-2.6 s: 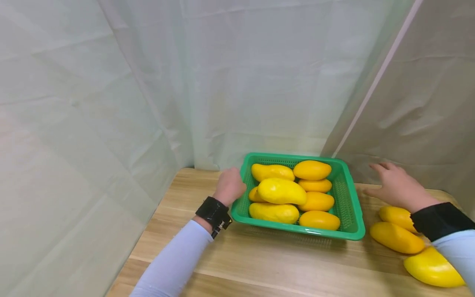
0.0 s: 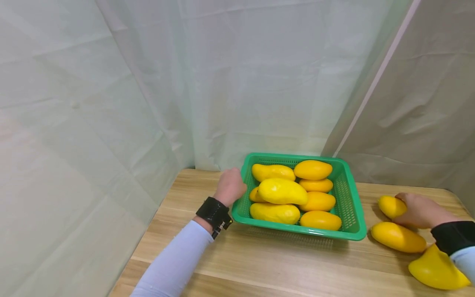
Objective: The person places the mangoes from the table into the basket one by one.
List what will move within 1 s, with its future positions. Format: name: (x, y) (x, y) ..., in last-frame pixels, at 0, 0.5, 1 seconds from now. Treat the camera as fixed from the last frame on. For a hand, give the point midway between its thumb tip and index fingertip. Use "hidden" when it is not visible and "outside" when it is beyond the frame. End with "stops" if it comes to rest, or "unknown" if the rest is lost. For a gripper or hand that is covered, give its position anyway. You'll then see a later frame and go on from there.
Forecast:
small orange-yellow mango: (395, 208) (385, 189) (355, 171)
right hand: (388, 210) (376, 193) (349, 176)

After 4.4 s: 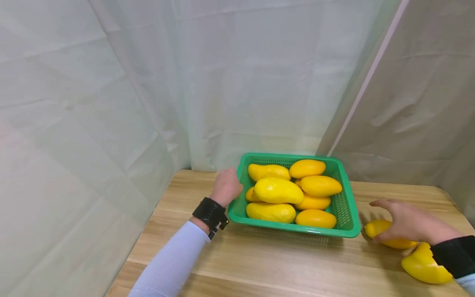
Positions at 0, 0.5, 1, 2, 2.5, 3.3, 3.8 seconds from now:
oblong orange-yellow mango: (389, 234) (382, 233) (382, 233) (375, 204) (356, 185) (317, 200) (315, 204)
right hand: (365, 222) (369, 236) (374, 234) (366, 207) (347, 187) (310, 203) (308, 208)

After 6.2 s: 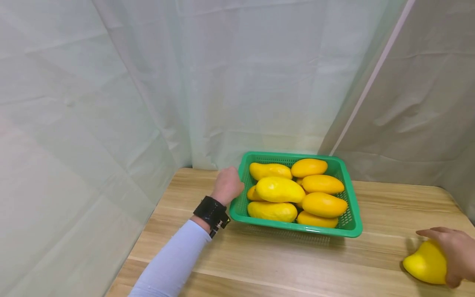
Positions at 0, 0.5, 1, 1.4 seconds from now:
large bright yellow mango: (430, 262) (424, 258) (416, 246) hidden
right hand: (429, 259) (427, 261) (414, 249) unknown

